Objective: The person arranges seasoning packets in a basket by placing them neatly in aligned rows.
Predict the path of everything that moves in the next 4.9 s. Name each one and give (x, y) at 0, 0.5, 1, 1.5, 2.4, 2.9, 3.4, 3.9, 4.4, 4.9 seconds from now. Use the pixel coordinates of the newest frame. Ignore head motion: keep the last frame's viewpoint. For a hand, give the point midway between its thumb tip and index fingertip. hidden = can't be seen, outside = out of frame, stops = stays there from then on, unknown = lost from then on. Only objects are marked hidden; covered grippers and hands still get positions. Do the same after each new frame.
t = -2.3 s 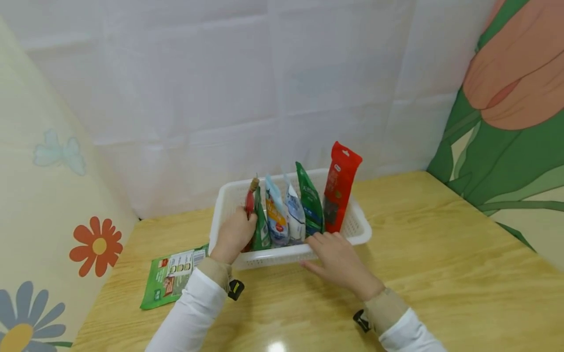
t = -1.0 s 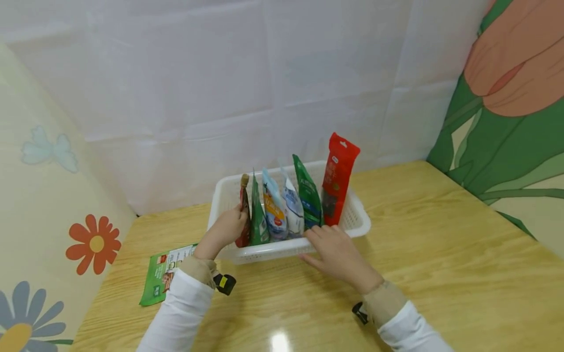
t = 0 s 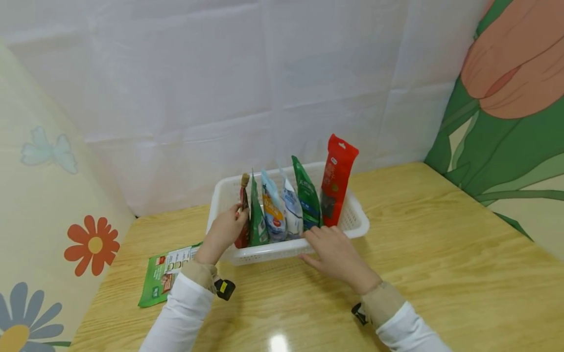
light green seasoning packet with barcode: (167, 273) (167, 273) (167, 273) (167, 273) (176, 268) (177, 267) (177, 267) (179, 267) (184, 267) (185, 269)
left hand: (256, 205) (254, 212) (245, 218) (208, 231) (188, 273) (185, 272) (185, 272) (185, 269) (180, 266) (175, 263)

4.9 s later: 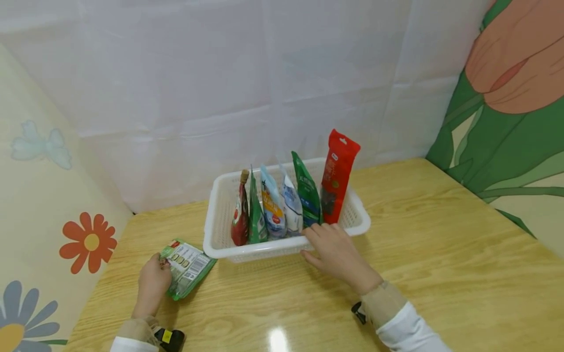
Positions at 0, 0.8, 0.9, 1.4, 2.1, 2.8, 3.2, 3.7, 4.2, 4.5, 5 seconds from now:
light green seasoning packet with barcode: (182, 268) (173, 262) (170, 260) (158, 252) (202, 242) (238, 239) (241, 239) (245, 243) (254, 240) (254, 237) (260, 242)
left hand: (173, 260) (156, 251) (154, 250) (137, 243) (185, 229) (226, 223) (230, 224) (237, 224) (246, 224) (246, 223) (257, 225)
right hand: (314, 245) (314, 245) (314, 245) (314, 245) (314, 244) (311, 246) (313, 238) (312, 235) (302, 234) (300, 236) (300, 241)

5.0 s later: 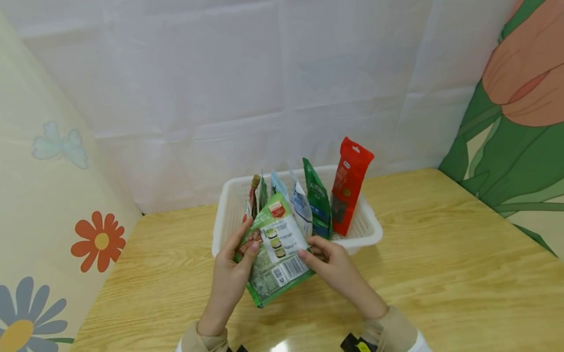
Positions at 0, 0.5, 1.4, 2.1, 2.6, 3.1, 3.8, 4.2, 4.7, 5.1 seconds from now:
light green seasoning packet with barcode: (274, 249) (277, 240) (279, 237) (280, 238) (265, 229) (231, 216) (201, 208) (222, 207) (238, 206) (242, 210)
left hand: (267, 230) (256, 225) (269, 231) (278, 238) (263, 234) (227, 221) (210, 224) (232, 221) (250, 215) (253, 226)
right hand: (310, 248) (316, 245) (321, 244) (320, 240) (328, 237) (325, 252) stops

